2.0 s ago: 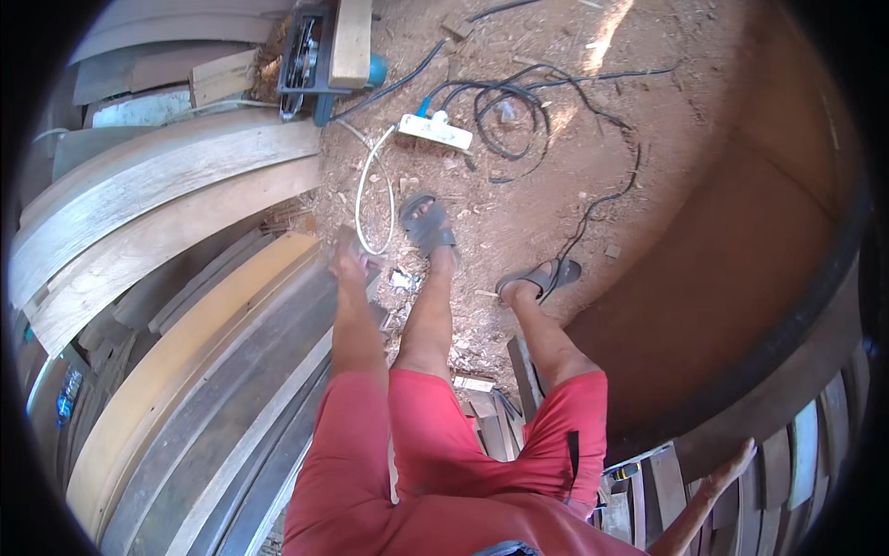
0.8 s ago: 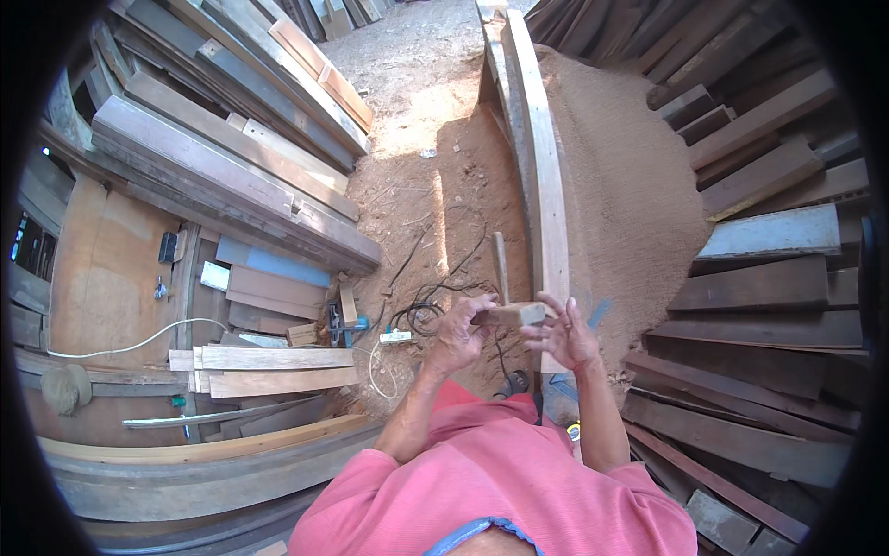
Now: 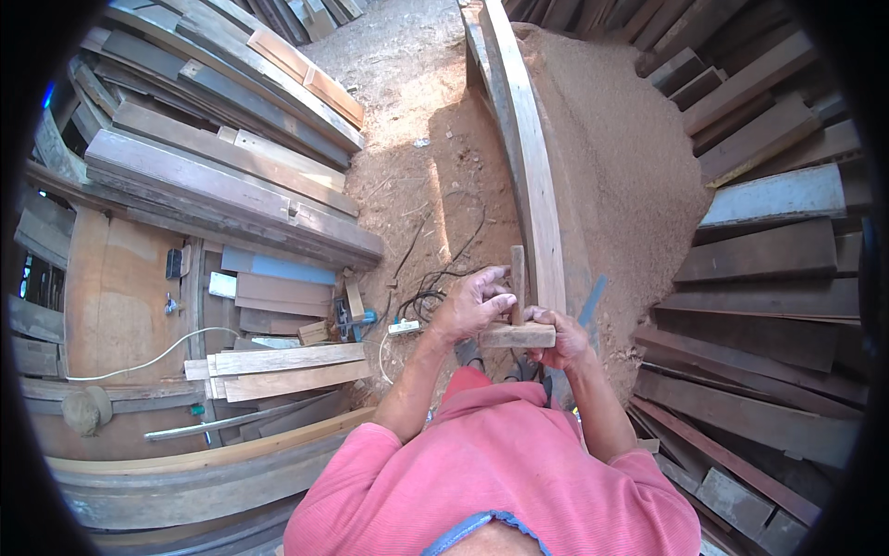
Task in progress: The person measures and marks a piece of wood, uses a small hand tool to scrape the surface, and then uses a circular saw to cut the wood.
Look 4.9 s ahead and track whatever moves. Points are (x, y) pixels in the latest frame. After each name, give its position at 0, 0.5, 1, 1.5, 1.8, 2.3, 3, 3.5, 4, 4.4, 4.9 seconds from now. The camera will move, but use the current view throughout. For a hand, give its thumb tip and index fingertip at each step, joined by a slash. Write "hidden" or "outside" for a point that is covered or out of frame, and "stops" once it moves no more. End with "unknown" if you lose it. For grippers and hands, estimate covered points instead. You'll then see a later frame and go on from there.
wooden marking gauge: (518, 331) (524, 303) (529, 319) (541, 363) (590, 327) (571, 314) (572, 312) (572, 343) (569, 313) (569, 276) (564, 252)
left hand: (510, 299)/(503, 271) (502, 288)/(499, 271) (509, 294)/(507, 275) (538, 359)/(552, 344) (535, 365)/(524, 335) (545, 365)/(531, 344) (544, 364)/(533, 338) (541, 366)/(536, 347) (542, 371)/(533, 360) (543, 353)/(532, 330) (545, 357)/(534, 337)
right hand: (540, 316)/(521, 316) (556, 307)/(567, 282) (550, 311)/(535, 300) (558, 354)/(540, 334) (578, 334)/(595, 310) (556, 325)/(575, 302) (556, 316)/(572, 295) (557, 347)/(575, 325) (555, 320)/(571, 299) (553, 284)/(566, 262) (550, 266)/(560, 252)

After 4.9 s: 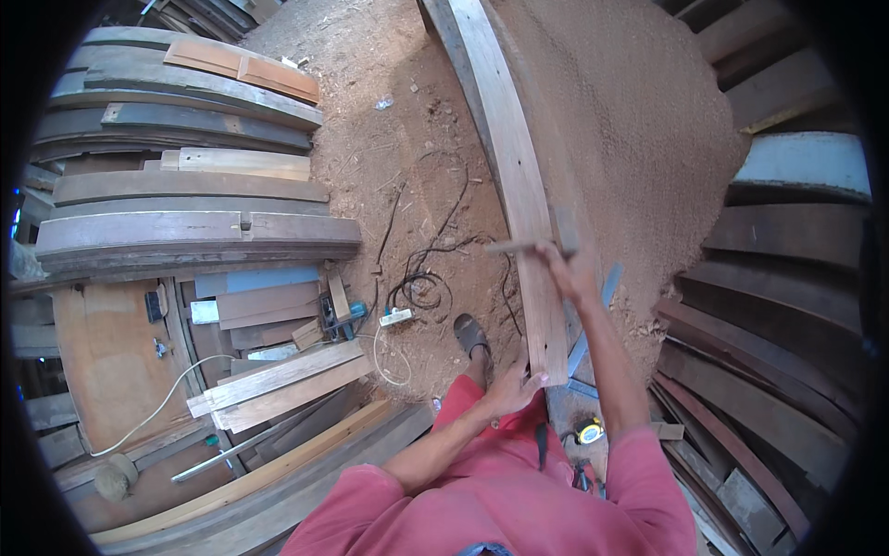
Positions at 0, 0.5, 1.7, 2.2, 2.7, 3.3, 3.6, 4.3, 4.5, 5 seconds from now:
wooden marking gauge: (560, 235) (565, 269) (546, 154) (538, 120) (538, 141) (532, 116) (524, 83) (534, 108) (522, 75) (517, 62)
left hand: (543, 374)/(529, 346) (537, 348)/(518, 318) (524, 275)/(508, 246) (520, 246)/(513, 234) (519, 197)/(501, 188) (514, 179)/(498, 172) (513, 175)/(493, 164) (519, 181)/(495, 169) stops
right hand: (541, 257)/(554, 234) (545, 269)/(564, 240) (522, 172)/(534, 151) (511, 138)/(527, 117) (516, 148)/(535, 122) (513, 127)/(526, 108) (504, 101)/(519, 86) (511, 113)/(528, 94) (500, 87)/(511, 83) (495, 67)/(514, 51)

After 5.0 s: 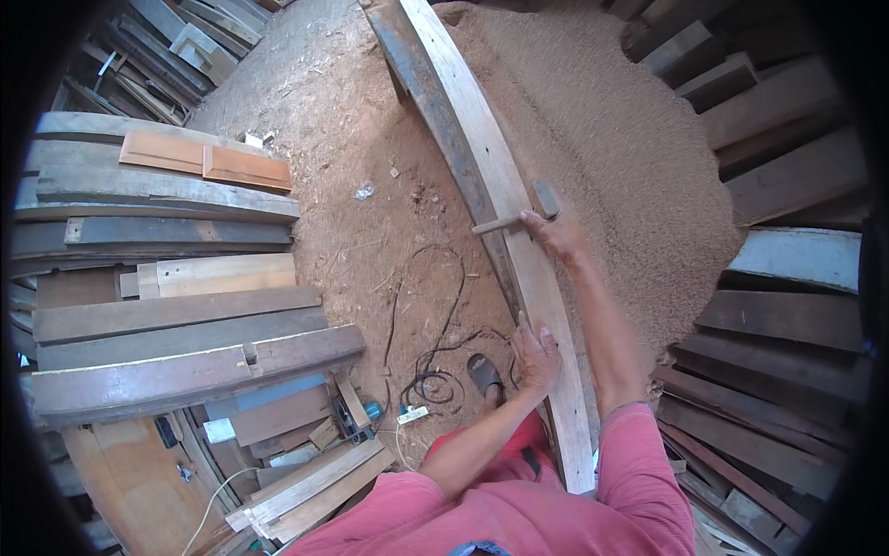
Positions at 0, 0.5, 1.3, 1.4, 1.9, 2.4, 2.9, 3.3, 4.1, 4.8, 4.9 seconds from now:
wooden marking gauge: (542, 204) (556, 245) (521, 167) (516, 151) (545, 222) (503, 134) (504, 128) (497, 124) (481, 92) (493, 118) (483, 81)
left hand: (545, 331)/(517, 314) (544, 327)/(517, 302) (523, 291)/(503, 263) (523, 290)/(502, 262) (521, 278)/(509, 260) (513, 274)/(494, 250) (504, 244)/(481, 214) (488, 204)/(477, 189) (488, 192)/(467, 177) (508, 243)/(497, 239) (510, 247)/(495, 236)
right hand: (520, 215)/(535, 185) (533, 255)/(542, 237) (503, 185)/(514, 162) (498, 165)/(509, 142) (523, 228)/(538, 198) (485, 145)/(498, 128) (485, 139)/(499, 121) (480, 135)/(495, 117) (469, 105)/(480, 86) (477, 122)/(489, 106) (465, 93)/(479, 77)

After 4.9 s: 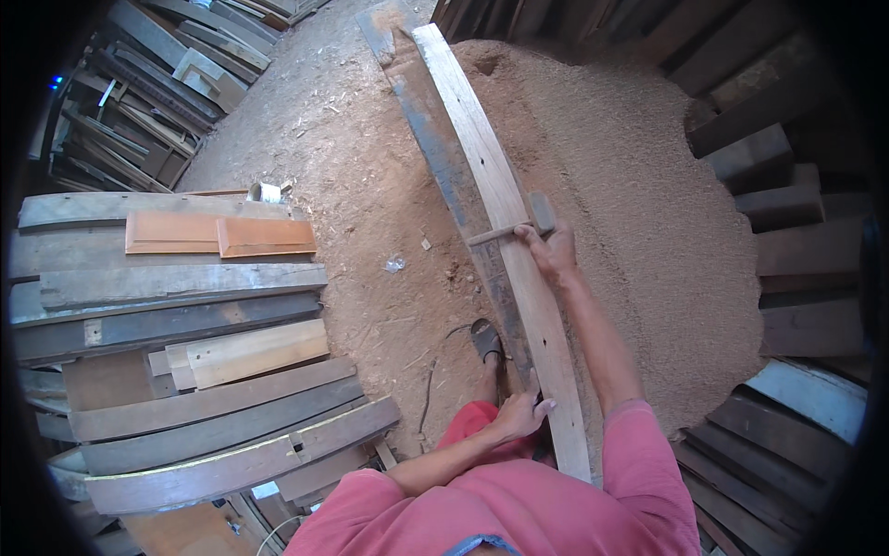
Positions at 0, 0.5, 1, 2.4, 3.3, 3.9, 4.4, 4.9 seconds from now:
wooden marking gauge: (538, 215) (548, 252) (508, 155) (509, 163) (489, 122) (495, 125) (530, 210) (473, 82)
left hand: (550, 401)/(536, 378) (527, 313)/(519, 303) (528, 315)/(516, 299) (494, 217)/(489, 218) (460, 173)/(466, 170) (461, 203)/(474, 196) (517, 291)/(494, 258) (462, 141)/(453, 140)
right hand: (518, 234)/(533, 205) (525, 264)/(540, 232) (490, 171)/(507, 142) (488, 170)/(503, 147) (471, 129)/(485, 107) (477, 136)/(493, 113) (509, 220)/(528, 188) (456, 92)/(473, 73)

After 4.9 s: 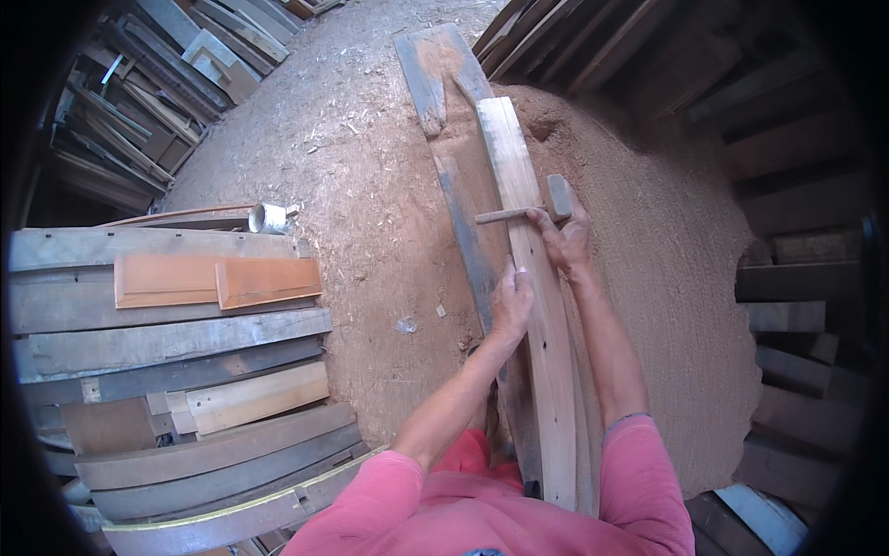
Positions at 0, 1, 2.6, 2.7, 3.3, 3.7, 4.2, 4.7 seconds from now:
wooden marking gauge: (554, 199) (531, 113) (597, 444) (594, 463) (584, 523) (582, 516) (586, 501) (595, 490)
long pale wooden plank: (554, 396) (554, 396) (554, 396) (554, 396) (554, 396) (541, 371) (539, 385) (547, 386)
left hand: (525, 275)/(511, 260) (534, 282)/(509, 263) (553, 311)/(538, 271) (555, 382)/(558, 340) (533, 462)/(577, 456) (528, 457)/(569, 434) (535, 456)/(574, 440) (542, 453)/(569, 440)
right hand: (531, 210)/(554, 182) (509, 132)/(532, 105) (608, 439)/(610, 430) (603, 456)/(602, 449) (587, 524)/(580, 519) (587, 521)/(583, 514) (598, 502)/(595, 494) (604, 489)/(597, 485)

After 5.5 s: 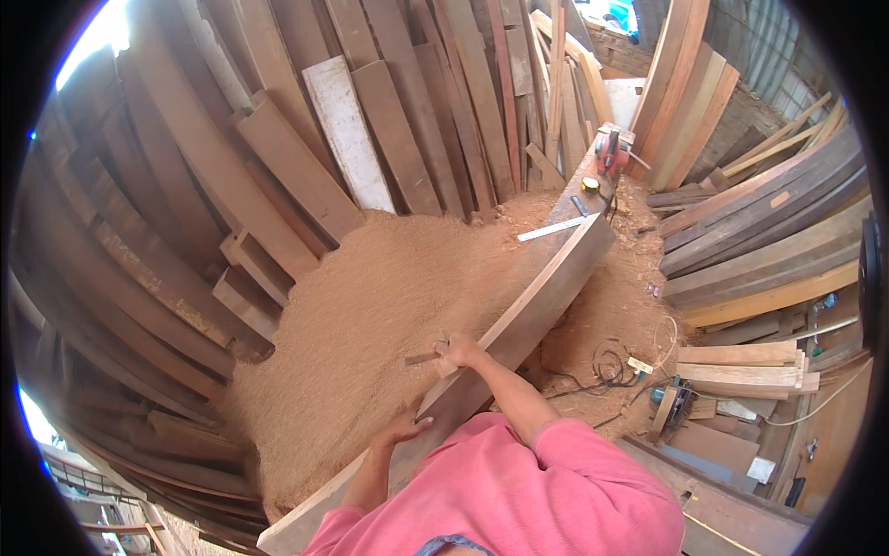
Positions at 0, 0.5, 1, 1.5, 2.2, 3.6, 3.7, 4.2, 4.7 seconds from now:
wooden marking gauge: (442, 356) (432, 347) (438, 353) (441, 362) (425, 357) (600, 314) (618, 327) (639, 339) (643, 347)
long pale wooden plank: (458, 393) (452, 395) (450, 408) (459, 408) (441, 404) (478, 371) stops
metal try square: (557, 228) (557, 228) (557, 228) (557, 228) (557, 228) (557, 228) (557, 228) (557, 228) (573, 236)
left hand: (431, 423)/(417, 394) (430, 439)/(408, 398) (426, 449)/(408, 402) (435, 456)/(417, 412) (405, 452)/(386, 425) (503, 305)/(486, 293) (515, 289)/(498, 280) (529, 258)/(514, 239) (533, 240)/(525, 242)
right hand: (432, 345)/(442, 348) (429, 346)/(437, 346) (434, 347)/(445, 349) (434, 353)/(444, 362) (416, 351)/(426, 357) (611, 305)/(599, 316) (625, 319)/(616, 334) (647, 331)/(641, 346) (647, 334)/(644, 353)

